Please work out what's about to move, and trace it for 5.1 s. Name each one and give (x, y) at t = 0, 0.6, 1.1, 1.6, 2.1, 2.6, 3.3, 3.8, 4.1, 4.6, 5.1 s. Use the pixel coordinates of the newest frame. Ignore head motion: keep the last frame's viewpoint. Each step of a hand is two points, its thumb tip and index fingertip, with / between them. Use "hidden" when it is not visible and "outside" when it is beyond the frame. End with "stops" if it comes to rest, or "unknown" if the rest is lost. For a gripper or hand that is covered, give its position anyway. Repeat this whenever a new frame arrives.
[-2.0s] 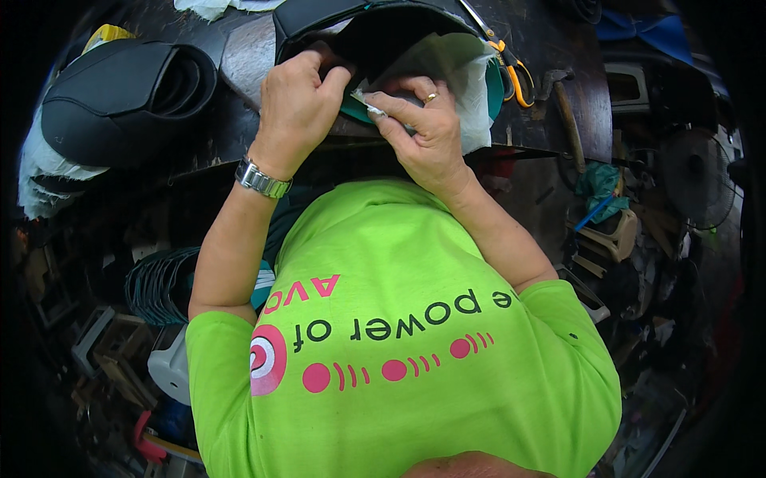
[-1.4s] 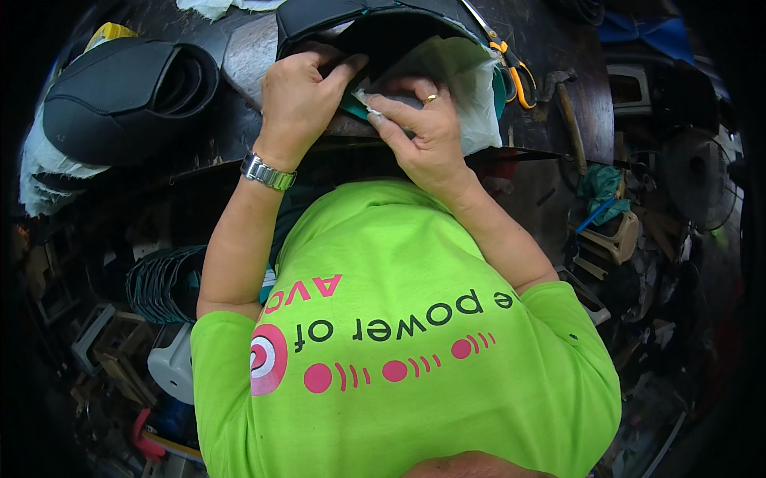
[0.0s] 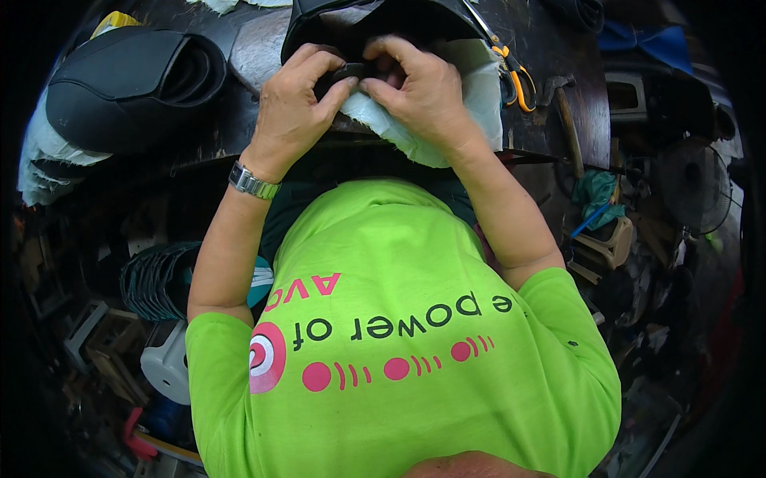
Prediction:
black shoe upper with white lining: (389, 54) (390, 59) (380, 56) (383, 55) (367, 58) (356, 48) (376, 42) (372, 38) (373, 36) (364, 37) (360, 34)
orange and black scissors: (507, 60) (507, 60) (507, 60) (507, 60) (507, 60) (507, 60) (502, 56) (461, 143) (434, 170) (424, 167) (430, 160)
left hand: (351, 81)/(341, 65) (345, 87)/(344, 70) (353, 83)/(346, 67) (348, 70)/(342, 61) (332, 108)/(331, 93) (357, 144)/(367, 105) (367, 121)/(366, 98) (360, 88)/(370, 81) (351, 100)/(354, 97) (345, 71)/(347, 53) (354, 53)/(347, 55)
right hand: (370, 83)/(366, 56) (384, 74)/(379, 64) (373, 84)/(379, 64) (375, 98)/(359, 84) (381, 83)/(367, 61) (392, 71)/(364, 26) (512, 76)/(514, 51) (487, 159)/(448, 138) (474, 179)/(427, 170) (458, 185)/(418, 166) (468, 168)/(423, 160)

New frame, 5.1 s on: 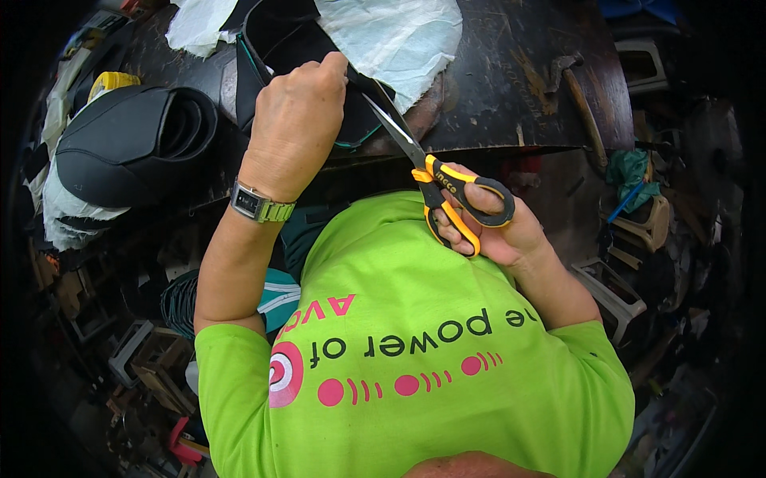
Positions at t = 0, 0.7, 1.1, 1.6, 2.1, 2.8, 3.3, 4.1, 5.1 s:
black shoe upper with white lining: (337, 54) (341, 59) (342, 59) (346, 59) (357, 66) (352, 67) (348, 67) (381, 61) (392, 68)
orange and black scissors: (430, 173) (418, 167) (418, 172) (426, 170) (511, 72) stops
wooden-handled hammer: (579, 103) (579, 103) (579, 103) (579, 103) (579, 103) (579, 103) (579, 103) (599, 60) (370, 128)
left hand: (336, 75)/(330, 78) (338, 94)/(335, 92) (337, 94)/(336, 88) (338, 90)/(334, 83) (363, 167)/(364, 107) (370, 173)/(366, 106) (368, 190)/(378, 152) (302, 44)/outside (318, 35)/outside
right hand: (469, 178)/(426, 172) (428, 198)/(419, 163) (424, 202)/(417, 168) (444, 198)/(436, 159) (518, 75)/(519, 52) (383, 86)/(385, 67) (362, 133)/(353, 99) (580, 81)/(587, 56) (376, 148)/(353, 100)

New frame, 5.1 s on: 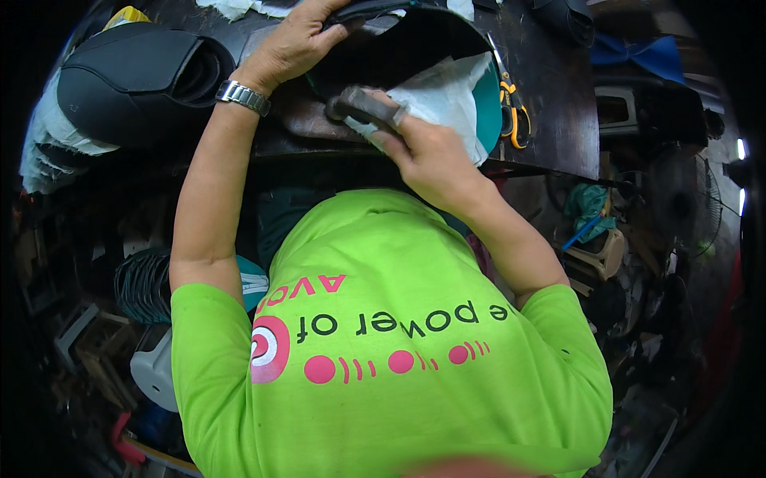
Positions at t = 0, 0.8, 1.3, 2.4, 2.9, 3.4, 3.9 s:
black shoe upper with white lining: (407, 72) (392, 92) (359, 104) (350, 109) (375, 101) stops
wooden-handled hammer: (383, 117) (388, 42) (391, 65) (452, 93) (407, 60) (379, 49) (381, 90)
left hand: (351, 26)/outside (365, 6)/outside outside (365, 6)/(359, 8) (373, 1)/(363, 2) (344, 2)/outside (335, 14)/(338, 8)
right hand: (383, 136)/(374, 89) (381, 62)/(379, 41) (388, 79)/(388, 55) (442, 105)/(447, 79) (402, 78)/(406, 51) (377, 66)/(378, 47) (373, 115)/(376, 90)

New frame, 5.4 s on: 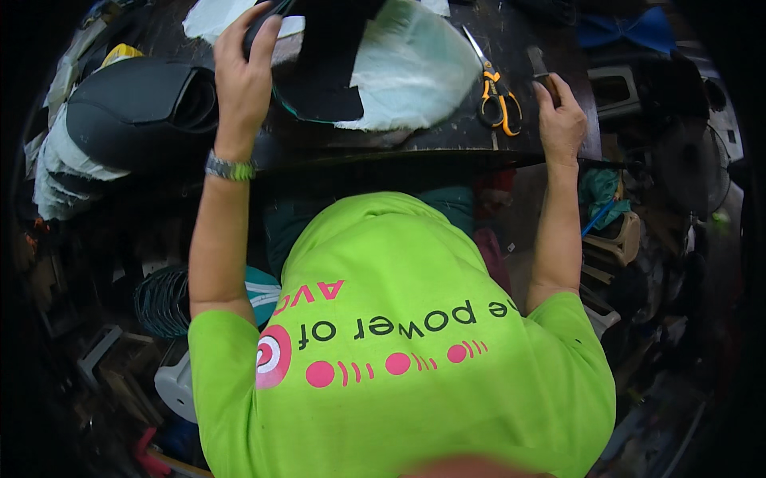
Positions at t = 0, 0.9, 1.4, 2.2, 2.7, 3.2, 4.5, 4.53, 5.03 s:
black shoe upper with white lining: (359, 62) (365, 90) (187, 77) (155, 106) (146, 112) stops
wooden-handled hammer: (549, 87) (558, 110) stops
black shoe upper with teal inside: hidden hidden outside outside outside outside (472, 63) (479, 62) (395, 79)
left hand: (270, 29)/(266, 11) (306, 134)/(296, 103) (103, 109)/(115, 75) (112, 102)/(92, 100) (110, 104)/(81, 98) (264, 119)/(268, 102) (462, 133)/(501, 103) (467, 125)/(502, 87) (311, 49)/(302, 22)
right hand: (534, 84)/(544, 75) (384, 185)/(391, 157) (323, 141)/(302, 129) (244, 135)/(221, 120) (225, 143)/(190, 73) (534, 20)/(545, 16) (632, 78)/(621, 44) (660, 110)/(648, 66) (384, 134)/(382, 103)

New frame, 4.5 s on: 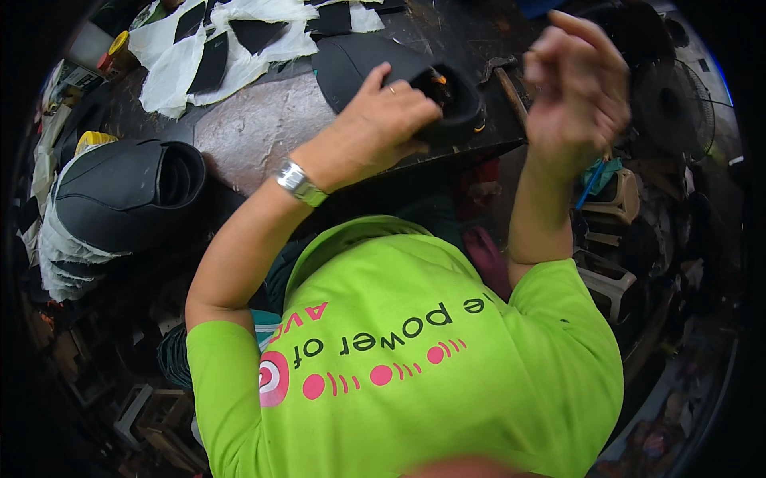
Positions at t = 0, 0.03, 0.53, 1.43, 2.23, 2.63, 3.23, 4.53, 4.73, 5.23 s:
orange and black scissors: (440, 80) (440, 80) (440, 80) (440, 80) (455, 86) (440, 165) (445, 179) (429, 158) (450, 129) (377, 63)
black shoe upper with teal inside: (395, 81) (396, 81) (325, 121) (309, 138) (297, 131) (309, 128) (308, 130) (297, 128) (310, 122) (263, 145)
left hand: (415, 147)/(444, 108) (415, 139)/(438, 93) (251, 106)/(237, 81) (312, 193)/(312, 182) (326, 197)/(318, 182) (339, 143)/(356, 131) (345, 128)/(342, 124) (365, 188)/(374, 154) (340, 198)/(360, 174) (277, 196)/(250, 167)
right hand: (562, 44)/(542, 8) (604, 69)/(580, 22) (342, 166)/(333, 137) (412, 121)/(412, 104) (468, 104)/(464, 75) (450, 188)/(444, 153) (453, 213)/(448, 170) (427, 185)/(429, 158) (441, 164)/(448, 122) (372, 95)/(378, 52)

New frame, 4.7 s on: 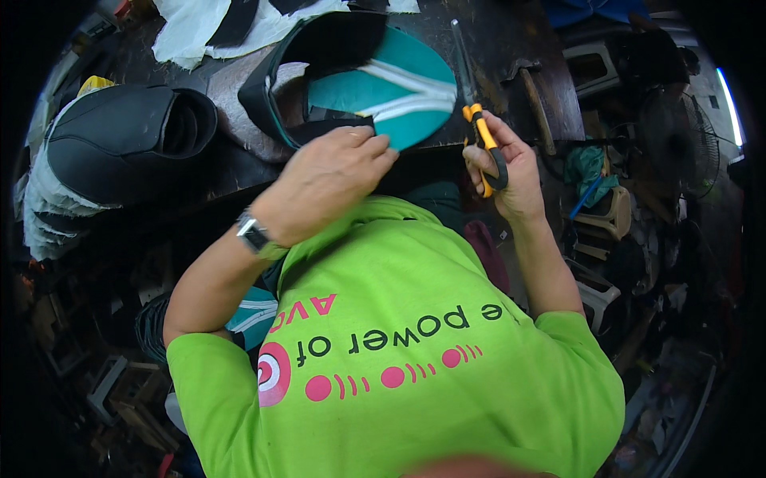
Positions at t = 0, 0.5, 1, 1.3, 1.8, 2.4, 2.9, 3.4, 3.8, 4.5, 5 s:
orange and black scissors: (476, 118) (409, 42) (423, 47) (482, 61) (410, 101) (405, 71) (422, 60) (465, 171) (465, 145) (462, 138) (449, 145)
black shoe upper with teal inside: (347, 84) (297, 104) (340, 94) (364, 86) (369, 75) (362, 67) (363, 67) (362, 71) (363, 75) (359, 80) (357, 83)
small black fabric strip: hidden hidden hidden hidden hidden hidden hidden hidden hidden (399, 118) (416, 149)
left hand: (357, 170)/(381, 149) (289, 161)/(265, 127) (344, 157)/(317, 116) (326, 136)/(323, 88) (379, 120)/(389, 96) (388, 112)/(390, 82) (384, 86)/(385, 77) (380, 100)/(385, 89) (379, 113)/(387, 102) (372, 121)/(381, 110) (386, 145)/(400, 133)
right hand: (465, 150)/(474, 111) (401, 73)/(413, 32) (414, 71)/(417, 29) (459, 90)/(483, 50) (449, 106)/(418, 71) (432, 93)/(415, 54) (429, 91)/(431, 46) (497, 198)/(451, 179) (503, 157)/(450, 170) (475, 163)/(451, 165) (451, 182)/(441, 165)

